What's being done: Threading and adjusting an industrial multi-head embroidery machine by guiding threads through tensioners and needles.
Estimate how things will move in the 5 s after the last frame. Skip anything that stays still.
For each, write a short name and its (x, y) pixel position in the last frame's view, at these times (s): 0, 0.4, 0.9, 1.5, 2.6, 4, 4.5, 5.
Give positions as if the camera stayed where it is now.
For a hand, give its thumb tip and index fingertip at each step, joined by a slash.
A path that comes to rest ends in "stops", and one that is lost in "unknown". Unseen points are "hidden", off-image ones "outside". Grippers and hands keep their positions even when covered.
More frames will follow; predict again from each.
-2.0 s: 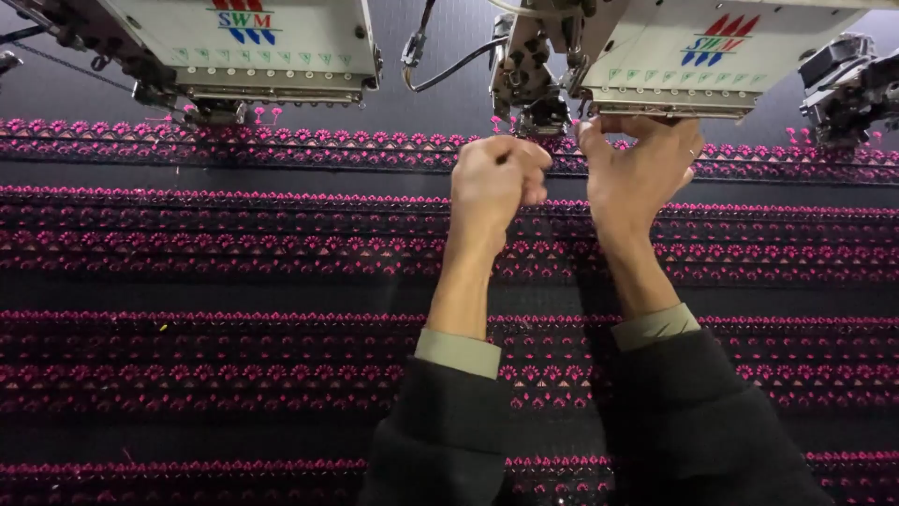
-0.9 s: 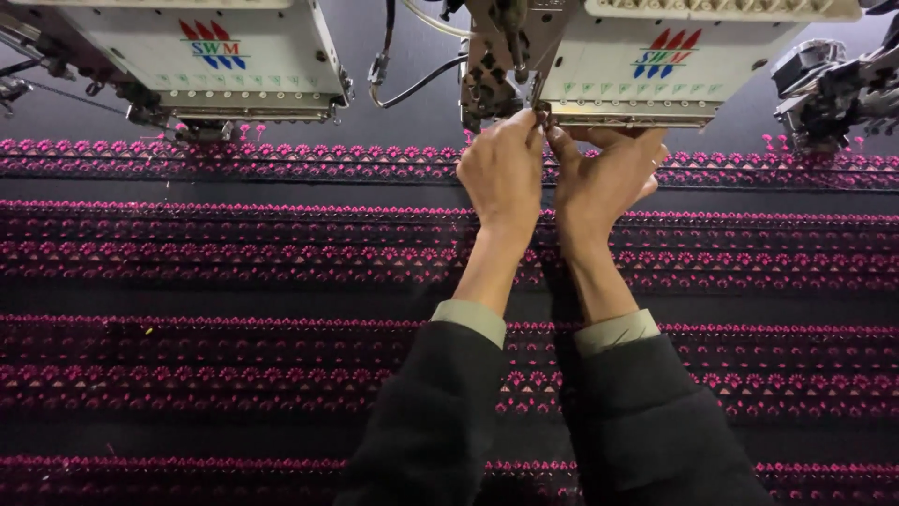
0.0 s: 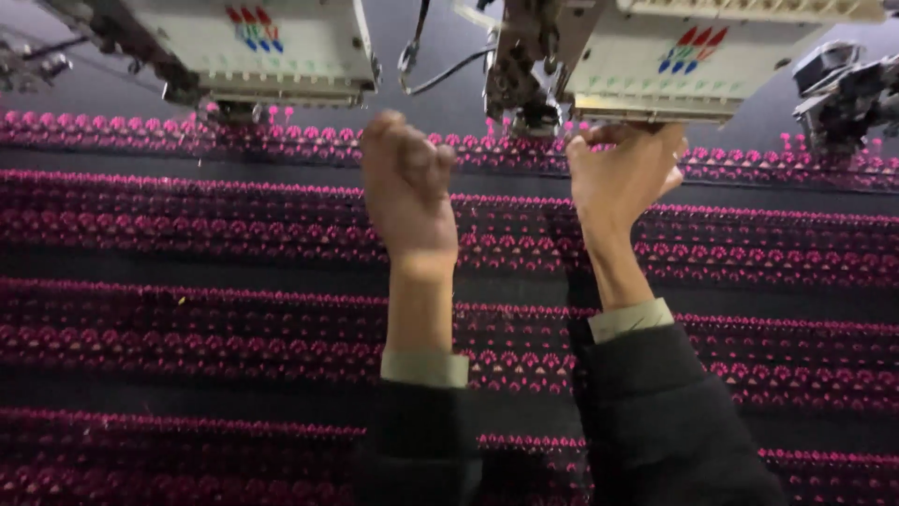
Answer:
thin embroidery thread: (573, 132) (565, 143) (571, 127) (566, 142) (586, 163) (439, 128) (450, 132) (444, 161)
left hand: (389, 139)/(391, 124) (431, 151)/(420, 158) (405, 120)/(433, 125) (533, 177)/(539, 170) (585, 234)/(588, 240) (430, 134)/(429, 106) (438, 127)/(434, 119) (430, 177)/(438, 178)
right hand: (585, 143)/(591, 145) (585, 153)/(588, 165) (565, 133)/(572, 119) (568, 142)/(571, 141) (635, 127)/(590, 98) (464, 152)/(451, 154) (476, 153)/(461, 152) (454, 154)/(445, 141)

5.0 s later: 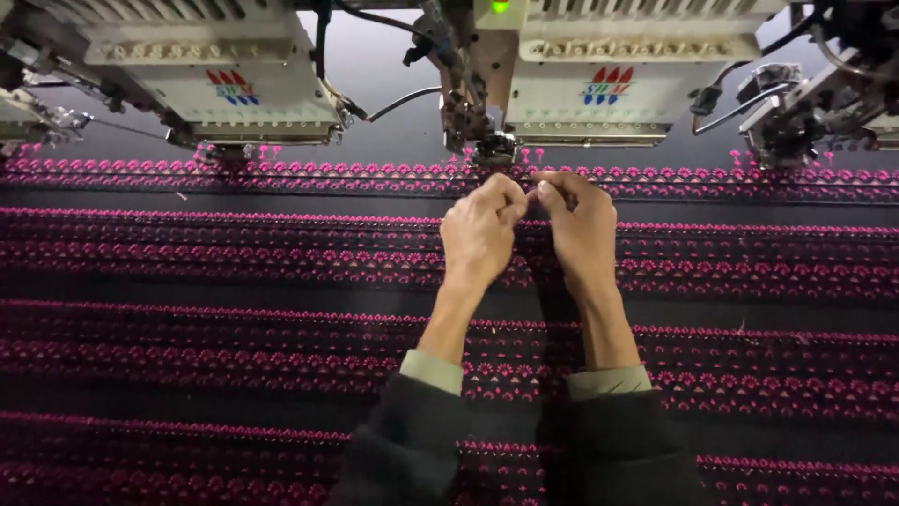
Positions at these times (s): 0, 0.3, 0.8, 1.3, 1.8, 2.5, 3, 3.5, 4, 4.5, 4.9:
thin embroidery thread: (531, 193) (524, 181) (520, 171) (503, 163) (500, 171) (522, 170) (540, 142) (540, 167) hidden hidden hidden
left hand: (516, 206)/(523, 207) (525, 219)/(527, 209) (503, 197)/(506, 187) (481, 166)/(479, 158) (486, 176)/(484, 185) (524, 181)/(532, 179) (543, 141)/(552, 133) (538, 187)/(554, 167) (460, 282)/(469, 293) (439, 169)/(440, 156) (451, 152)/(454, 133)
right hand: (543, 187)/(532, 175) (526, 179)/(524, 164) (542, 169)/(532, 185) (529, 183)/(522, 175) (542, 192)/(526, 182) (547, 301)/(519, 298) (536, 273)/(520, 277) (559, 317)/(543, 325) (615, 258)/(586, 246) (500, 222)/(491, 216) (493, 219)/(480, 208)

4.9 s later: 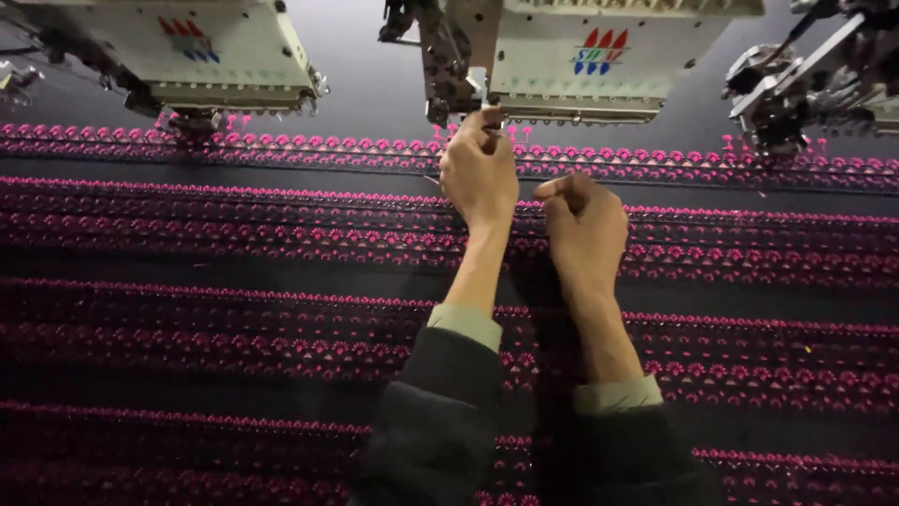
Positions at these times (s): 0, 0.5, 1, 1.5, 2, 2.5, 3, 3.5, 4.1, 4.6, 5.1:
left hand: (498, 135)/(502, 115) (500, 134)/(502, 124) (499, 146)/(503, 149) (504, 118)/(510, 113) (410, 167)/(431, 194) (319, 216)/(324, 227) (336, 162)/(335, 140) (335, 163)/(341, 150) (336, 177)/(345, 169) (330, 146)/(329, 137) (151, 148)/(217, 168)
right hand: (550, 208)/(534, 195) (549, 218)/(530, 207) (549, 220)/(530, 208) (549, 214)/(531, 203) (523, 224)/(504, 211) (356, 231)/(332, 221) (362, 244)/(344, 239) (371, 255)/(351, 242) (372, 253)/(352, 240) (370, 252)/(350, 243) (303, 225)/(285, 218)

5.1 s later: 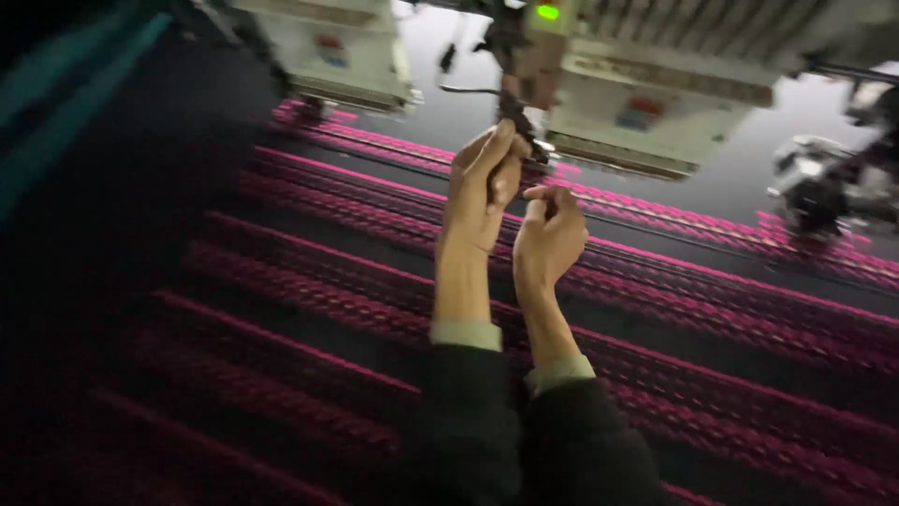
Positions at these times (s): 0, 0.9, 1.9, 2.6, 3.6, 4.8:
thin embroidery thread: hidden (255, 112) outside outside hidden hidden
left hand: (507, 126)/(530, 148) (249, 121)/(258, 103) outside outside outside outside
right hand: (540, 204)/(526, 197) (273, 162)/(260, 157) outside outside outside outside

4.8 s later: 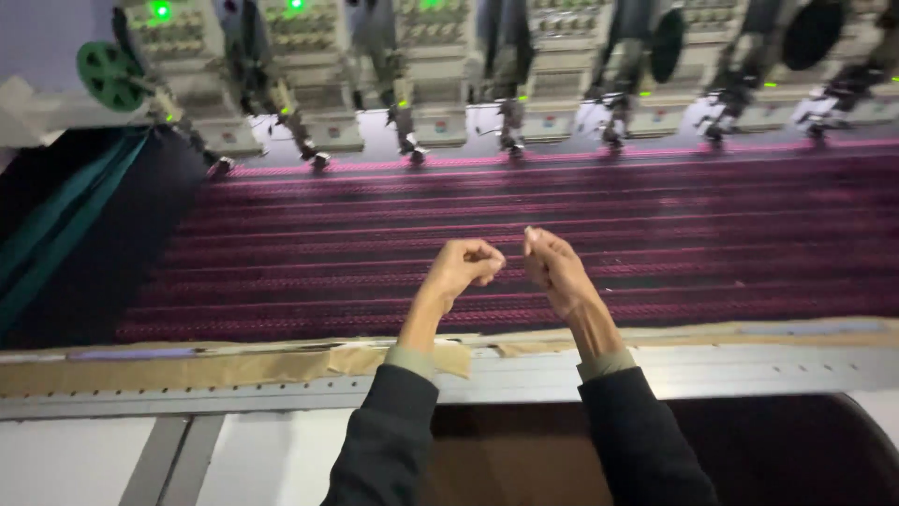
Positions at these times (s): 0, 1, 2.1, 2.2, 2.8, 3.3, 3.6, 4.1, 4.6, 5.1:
left hand: (500, 266)/(503, 256) (665, 381)/(661, 353) outside/(870, 337) outside/(893, 336) outside outside outside outside outside outside
right hand: (528, 233)/(526, 252) (661, 372)/(670, 382) outside outside outside outside outside outside outside outside

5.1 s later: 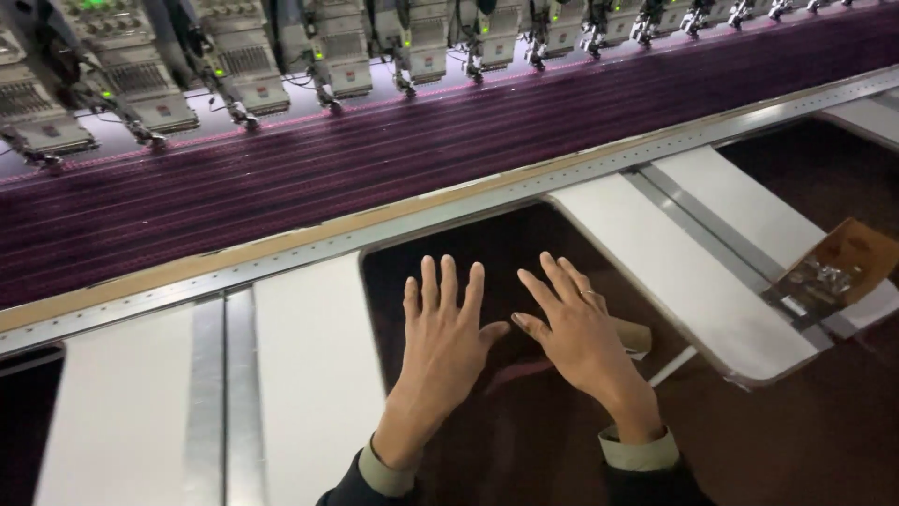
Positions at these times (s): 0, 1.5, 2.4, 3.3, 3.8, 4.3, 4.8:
left hand: (505, 328)/(477, 269) (667, 248)/(629, 211) (645, 209)/(607, 180) (547, 201)/(526, 184) (521, 140)/(504, 125) (482, 127)/(472, 117) (419, 156)/(416, 147)
right hand: (515, 313)/(518, 274) (660, 251)/(644, 212) (652, 206)/(628, 184) (552, 195)/(543, 169) (540, 155)/(525, 134) (503, 142)/(488, 128) (430, 159)/(423, 144)

